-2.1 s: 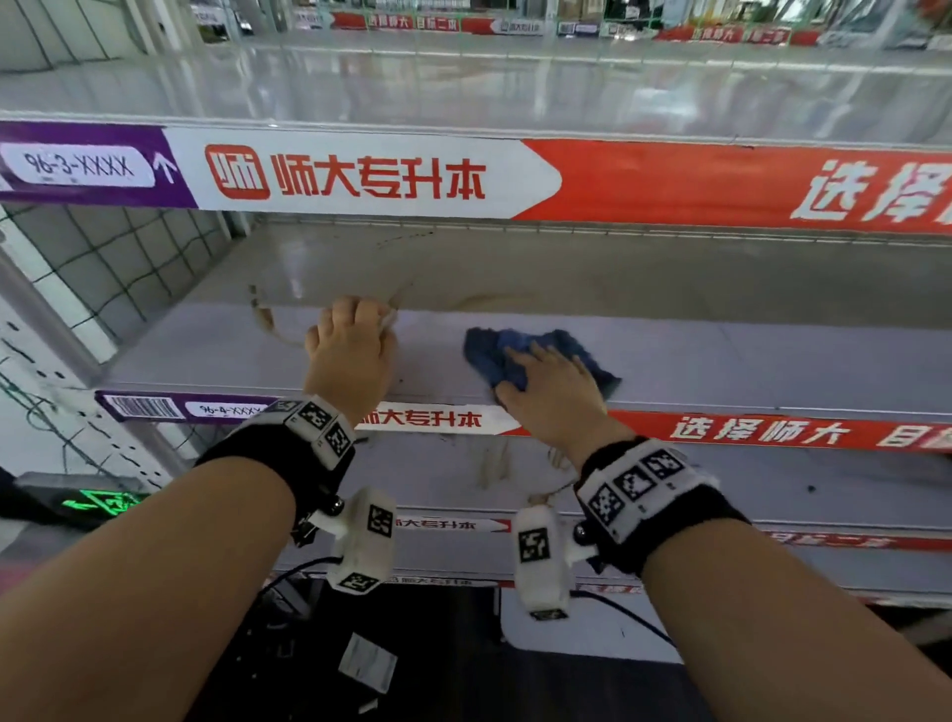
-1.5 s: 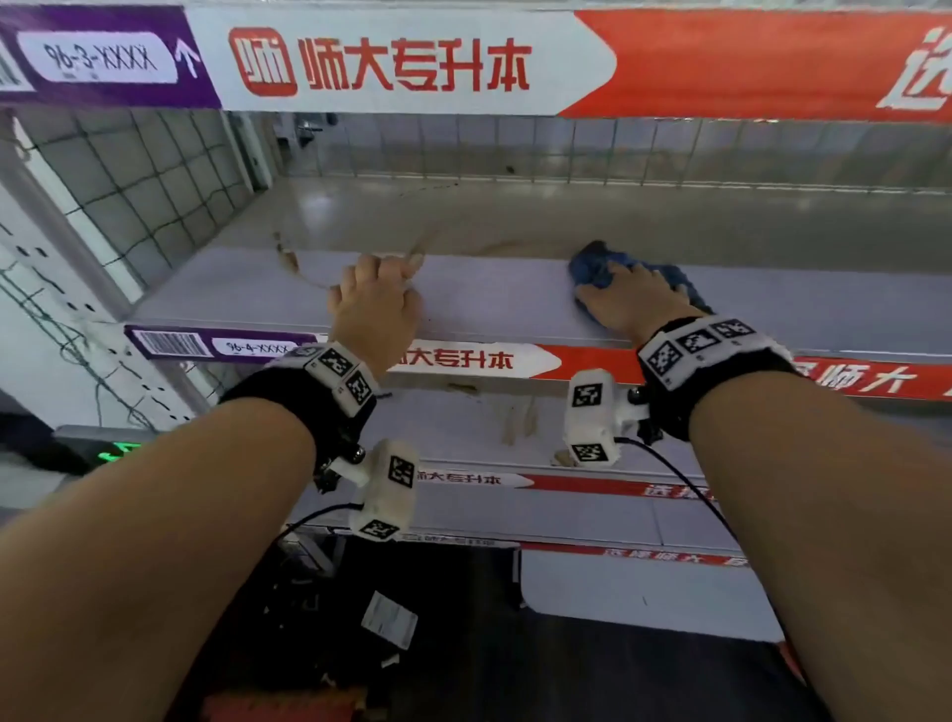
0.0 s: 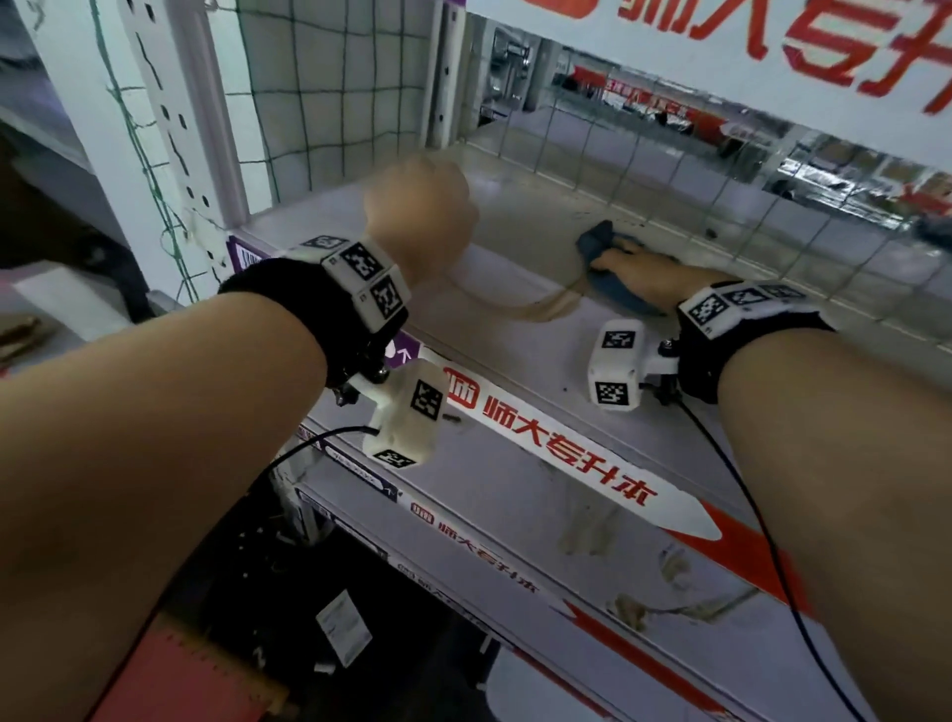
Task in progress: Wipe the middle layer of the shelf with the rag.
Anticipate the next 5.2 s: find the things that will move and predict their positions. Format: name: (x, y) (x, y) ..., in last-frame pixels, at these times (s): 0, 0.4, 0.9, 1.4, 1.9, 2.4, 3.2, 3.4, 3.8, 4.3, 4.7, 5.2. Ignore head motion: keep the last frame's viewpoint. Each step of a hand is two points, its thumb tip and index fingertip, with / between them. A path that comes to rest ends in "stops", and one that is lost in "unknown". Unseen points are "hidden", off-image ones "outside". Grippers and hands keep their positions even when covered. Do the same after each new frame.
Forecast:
blue rag: (610, 260) (617, 260) (606, 225) (530, 199) (457, 172) (415, 212) (459, 239) (569, 257) (591, 314) (471, 281) (829, 442) (508, 296)
left hand: (465, 198)/(460, 182) (484, 168)/(479, 163) (452, 149)/(455, 150) (397, 146)/(403, 149) (344, 154)/(356, 153) (356, 173)/(370, 177) (393, 175)/(411, 178) (445, 183)/(457, 188) (481, 212)/(489, 223) (470, 208)/(479, 217) (540, 241)/(532, 257) (393, 235)/(408, 241)
right hand: (586, 250)/(599, 244) (595, 251)/(603, 253) (582, 214)/(597, 222) (502, 184)/(520, 196) (430, 179)/(447, 183) (385, 232)/(388, 224) (408, 256)/(441, 239) (537, 269)/(560, 254) (579, 311)/(604, 319) (432, 293)/(449, 291) (776, 441)/(810, 444) (453, 300)/(498, 286)

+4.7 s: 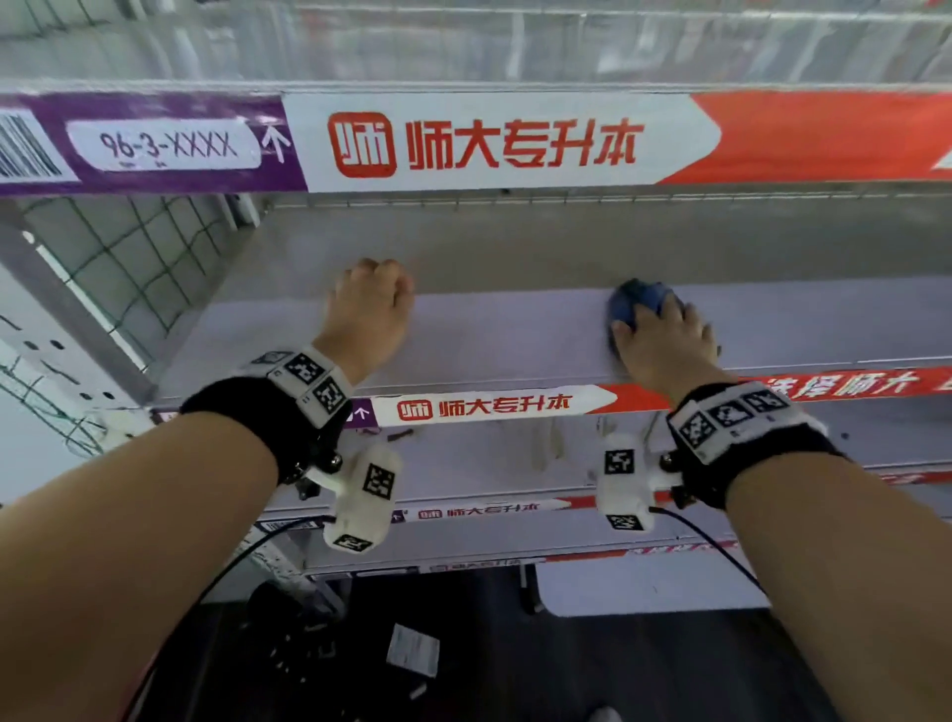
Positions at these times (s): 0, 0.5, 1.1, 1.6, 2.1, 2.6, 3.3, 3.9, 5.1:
blue rag: (640, 307) (406, 327) (506, 303) (286, 333) (335, 351) (227, 355) (414, 345) (756, 337) outside
left hand: (408, 281)/(406, 291) (297, 333)/(306, 329) (301, 314)/(309, 302) (146, 374)/(176, 354) (187, 357)/(209, 344) (131, 356)/(161, 342) (319, 351)/(334, 335) (577, 369)/(578, 357) (941, 322)/(932, 319)
right hand: (614, 323)/(633, 311) (371, 353)/(391, 323) (499, 319)/(513, 317) (265, 351)/(288, 349) (320, 377)/(331, 356) (211, 372)/(214, 339) (396, 370)/(404, 329) (768, 350)/(758, 342) outside

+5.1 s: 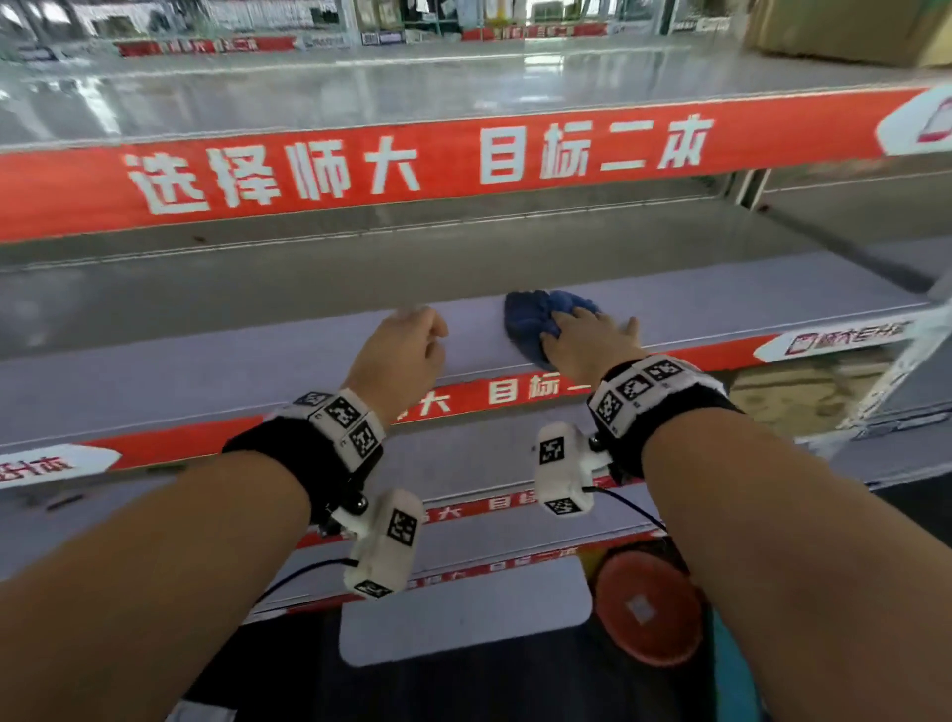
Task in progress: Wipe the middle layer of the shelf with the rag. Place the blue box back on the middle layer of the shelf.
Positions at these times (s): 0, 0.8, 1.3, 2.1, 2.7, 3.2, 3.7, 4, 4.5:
blue rag: (547, 320) (664, 279) (657, 267) (798, 421) (741, 588) (675, 611) (663, 630) (651, 616) (651, 616)
blue POIZON box: (732, 670) (732, 670) (732, 670) (732, 670) (732, 670) (732, 670) (732, 670) (732, 670) (761, 682)
left hand: (431, 340)/(436, 338) (522, 291)/(520, 295) (551, 278)/(548, 276) (817, 430)/(813, 425) (742, 567)/(741, 552) (672, 616)/(673, 607) (683, 623)/(674, 602) (725, 640)/(706, 626) (750, 679)/(707, 640)
right hand: (546, 333)/(553, 319) (633, 278)/(631, 277) (640, 274)/(638, 265) (838, 425)/(816, 419) (747, 594)/(764, 581) (674, 617)/(689, 604) (730, 647)/(736, 623) (777, 676)/(792, 660) (785, 703)/(820, 715)

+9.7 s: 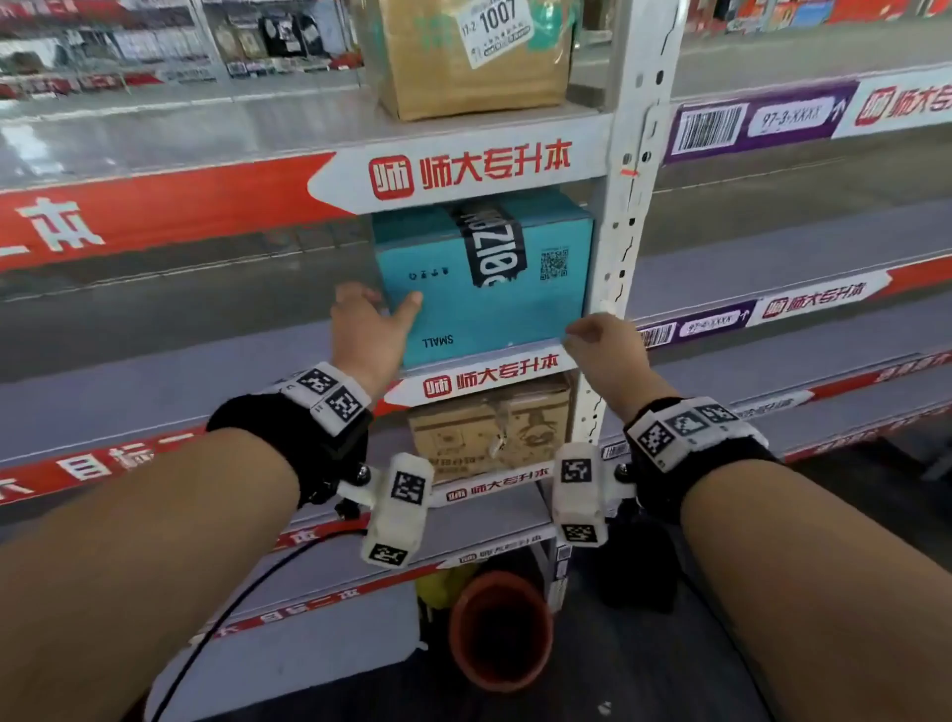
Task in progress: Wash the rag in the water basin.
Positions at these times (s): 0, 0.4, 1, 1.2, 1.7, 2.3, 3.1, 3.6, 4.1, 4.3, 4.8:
blue rag: (501, 640) (501, 640) (501, 640) (501, 640) (501, 640) (522, 678) (525, 672) (521, 671) (514, 674) (514, 675) (506, 672)
blue POIZON box: (483, 280) (485, 335) hidden hidden hidden hidden hidden hidden hidden hidden hidden
orange plastic basin: (501, 631) (501, 631) (501, 631) (501, 631) (501, 630) (513, 669) (517, 678) stops
left hand: (415, 288)/(385, 296) (535, 499)/(525, 511) (497, 624)/(494, 627) (489, 628)/(489, 631) (484, 637)/(482, 632) (506, 695)/(522, 665) (517, 646)/(525, 651) (508, 654)/(500, 660) (500, 692)/(513, 676) (506, 668)/(506, 659) (509, 651)/(516, 653)
right hand: (568, 334)/(567, 328) (572, 478)/(570, 486) (552, 648)/(553, 658) (533, 656)/(560, 655) (516, 661)/(548, 642) (543, 705)/(567, 680) (538, 650)/(519, 658) (532, 667)/(539, 658) (515, 696)/(518, 671) (517, 685)/(522, 670) (506, 660)/(505, 671)

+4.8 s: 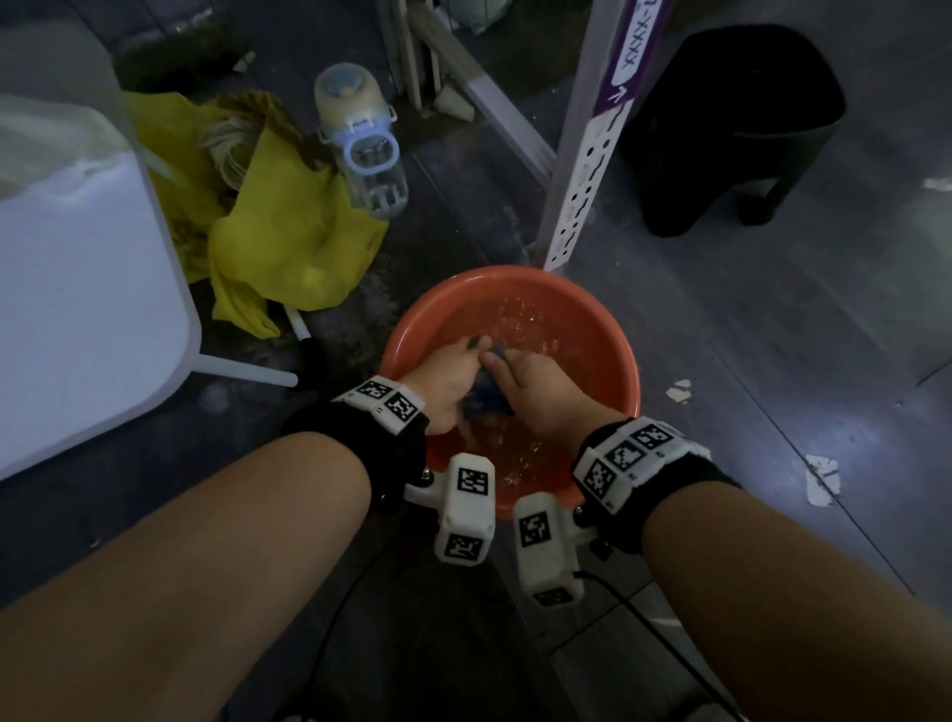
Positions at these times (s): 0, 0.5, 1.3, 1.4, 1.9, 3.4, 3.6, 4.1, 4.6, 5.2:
blue rag: (488, 381) (506, 390) (504, 348) (508, 342) (530, 325) (526, 358) (527, 357) (521, 290) (538, 230) (593, 97)
left hand: (488, 339)/(505, 340) (489, 408)/(501, 377) (468, 292)/(488, 300) (448, 276)/(462, 279) (471, 291)/(507, 315) (523, 366)/(516, 353) (527, 357)/(522, 348) (516, 334)/(490, 264) (463, 155)/(476, 130) outside
right hand: (485, 354)/(485, 380) (516, 443)/(507, 382) (503, 392)/(504, 355) (518, 368)/(515, 355) (556, 275)/(577, 283) (525, 287)/(511, 303) (530, 287)/(517, 338) (507, 239)/(516, 284) (540, 200)/(565, 203) outside

